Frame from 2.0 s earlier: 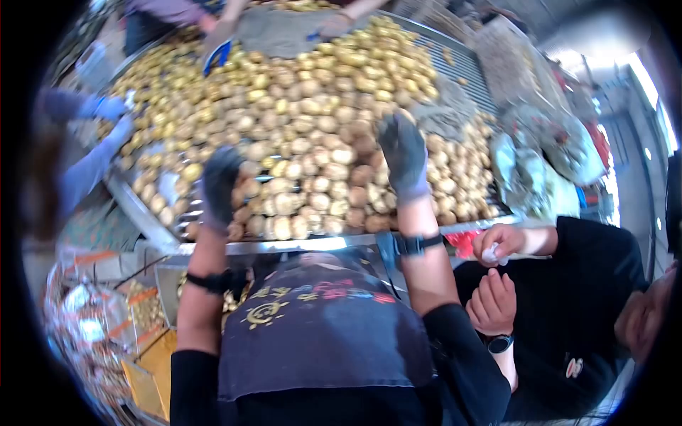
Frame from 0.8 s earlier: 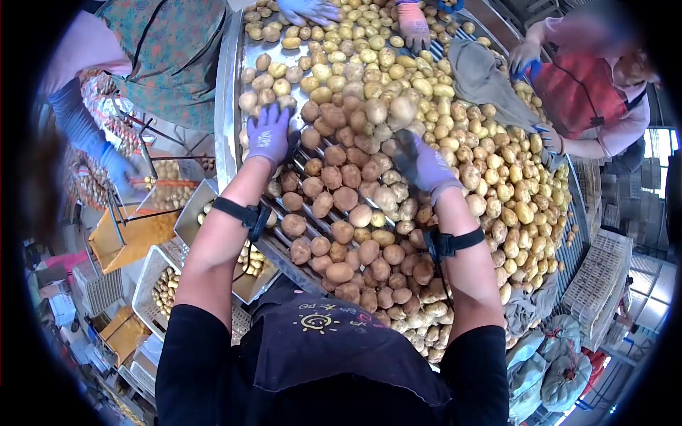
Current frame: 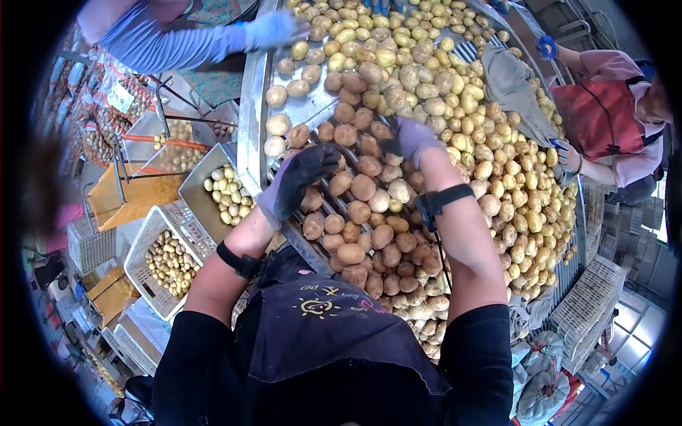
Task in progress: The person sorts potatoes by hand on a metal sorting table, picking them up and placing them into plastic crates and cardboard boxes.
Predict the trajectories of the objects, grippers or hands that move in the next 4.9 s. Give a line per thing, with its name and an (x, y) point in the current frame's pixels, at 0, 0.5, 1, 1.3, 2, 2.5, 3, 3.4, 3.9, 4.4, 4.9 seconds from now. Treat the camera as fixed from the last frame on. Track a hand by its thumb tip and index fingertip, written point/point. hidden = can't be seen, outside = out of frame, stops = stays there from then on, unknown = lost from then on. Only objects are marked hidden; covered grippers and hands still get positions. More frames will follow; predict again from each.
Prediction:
left hand: (316, 152)/(331, 143) (322, 196)/(341, 176) (318, 188)/(329, 169) (315, 176)/(332, 167) (195, 305)/(193, 307) (297, 222)/(300, 192) (300, 120)/(295, 94) (320, 169)/(309, 142) stops
right hand: (380, 138)/(393, 119) (351, 195)/(356, 162) (330, 87)/(333, 73) (365, 171)/(360, 141) (330, 192)/(330, 164) (354, 210)/(363, 180) (356, 199)/(364, 165) (361, 109)/(375, 82) (386, 141)/(403, 114) (385, 119)/(383, 94) (393, 114)/(387, 94)

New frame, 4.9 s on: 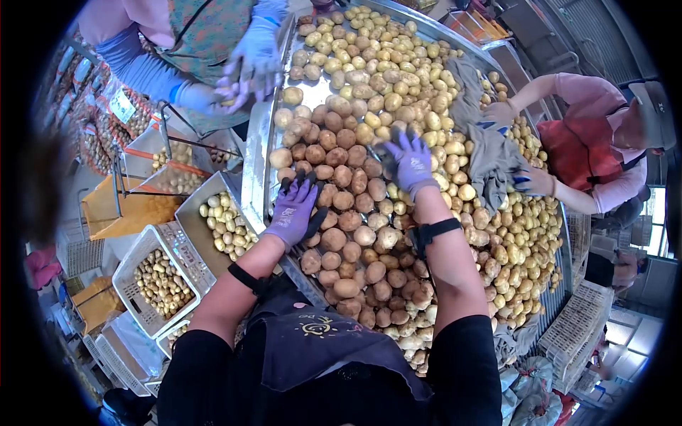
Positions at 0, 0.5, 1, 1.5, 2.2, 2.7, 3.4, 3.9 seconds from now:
left hand: (321, 208)/(315, 181) (321, 217)/(320, 195) (165, 263)/(162, 257) (324, 239)/(322, 209) (322, 219)/(323, 182) (301, 239)/(311, 212) (338, 218)/(345, 189) (325, 177)/(322, 148)
right hand: (390, 160)/(385, 141) (365, 174)/(371, 151) (314, 249)/(313, 226) (378, 260)/(389, 239) (386, 263)/(386, 227) (377, 305)/(381, 273) (372, 257)/(396, 228) (377, 249)/(397, 224)

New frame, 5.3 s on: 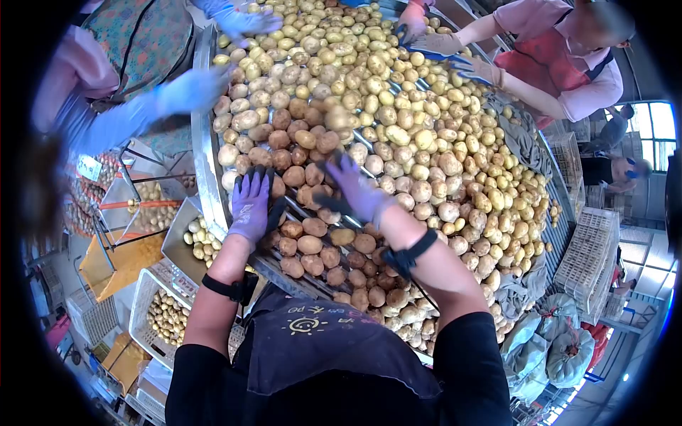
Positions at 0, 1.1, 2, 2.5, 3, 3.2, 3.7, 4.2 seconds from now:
left hand: (280, 199)/(267, 167) (302, 230)/(302, 201) (196, 328)/(204, 329) (247, 273)/(240, 255) (277, 186)/(273, 157) (256, 162)/(245, 134) (294, 216)/(287, 193) (305, 217)/(302, 198)
right hand: (323, 190)/(325, 156) (366, 201)/(376, 179) (300, 247)/(298, 228) (322, 269)/(320, 242) (300, 192)/(317, 157) (325, 163)/(329, 143) (322, 192)/(321, 182) (338, 154)/(337, 145)

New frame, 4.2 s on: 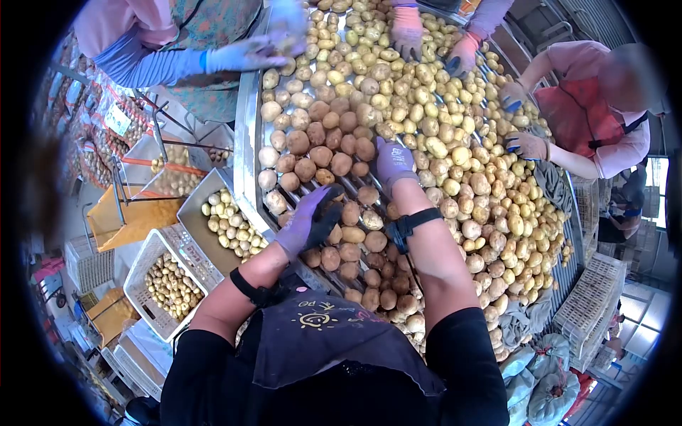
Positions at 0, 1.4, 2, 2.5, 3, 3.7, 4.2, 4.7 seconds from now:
small oval potato: hidden (333, 208) (317, 209) (311, 200) (275, 218) hidden hidden hidden
small brown potato: hidden (338, 191) (320, 192) (307, 182) (270, 198) hidden hidden hidden
small tan potato: hidden hidden (404, 145) (358, 160) (288, 203) hidden hidden hidden
left hand: (340, 206)/(340, 188) (336, 196)/(348, 181) (327, 207)/(332, 181) (297, 173)/(325, 168) (273, 208)/(279, 186) (295, 243)/(295, 216) (333, 193)/(333, 155) (300, 153)/(289, 127)
right hand: (379, 154)/(379, 145) (370, 169)/(362, 155) (403, 145)/(401, 135) (356, 169)/(354, 149) (320, 213)/(320, 179) (375, 271)/(384, 244) (335, 234)/(358, 205) (341, 204)/(350, 176)

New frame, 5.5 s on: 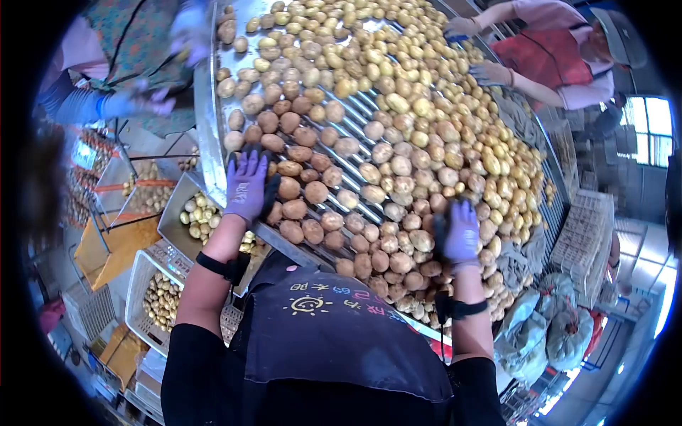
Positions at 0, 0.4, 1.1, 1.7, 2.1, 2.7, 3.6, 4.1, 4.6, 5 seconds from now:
oval tan potato: hidden hidden hidden hidden (295, 203) (269, 213) hidden hidden hidden hidden
left hand: (275, 173)/(264, 150) (274, 172)/(263, 149) (281, 148)/(274, 122) (273, 179)/(270, 160) (285, 208)/(294, 189) (257, 200)/(273, 195) (268, 129)/(271, 112) (293, 178)/(290, 161) (331, 209)/(335, 185) (335, 206)/(330, 178)
right hand: (437, 209)/(455, 193) (340, 187)/(360, 159) (370, 196)/(384, 173) (331, 153)/(331, 141) (306, 190)/(301, 169) (386, 193)/(392, 165) (356, 228)/(352, 193) (318, 182)/(327, 166) (391, 176)/(396, 167) (376, 180)/(383, 172)

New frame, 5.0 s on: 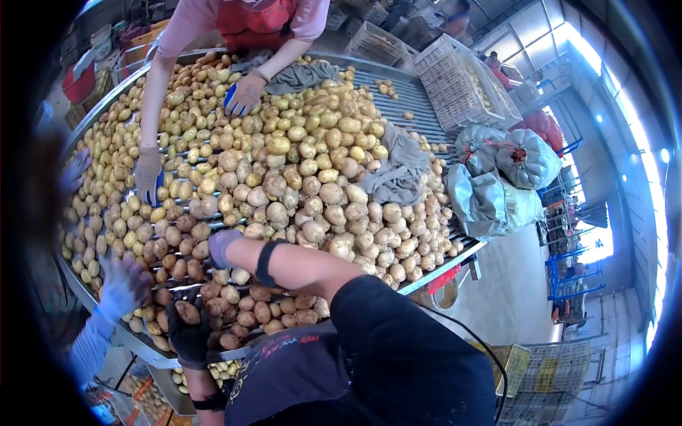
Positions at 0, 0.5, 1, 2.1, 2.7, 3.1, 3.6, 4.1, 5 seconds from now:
large oval brown potato: (188, 312) (186, 324) (182, 329) (177, 313) (192, 327) (167, 324) (160, 333) hidden hidden
large round brown potato: hidden (209, 259) (175, 308) hidden hidden hidden hidden hidden hidden
left hand: (204, 306)/(183, 293) (169, 310)/(182, 303) (167, 316)/(173, 299) (188, 300)/(185, 285) (187, 313)/(192, 309) (166, 318)/(161, 303) (165, 335)/(150, 316) outside (199, 326)/(176, 310)
right hand: (217, 255)/(219, 242) (208, 252)/(200, 241) (248, 282)/(244, 252) (200, 262)/(188, 236) (235, 314)/(212, 289) (229, 277)/(215, 259) (176, 281)/(164, 262) (197, 317)/(186, 307) (180, 289)/(168, 248)

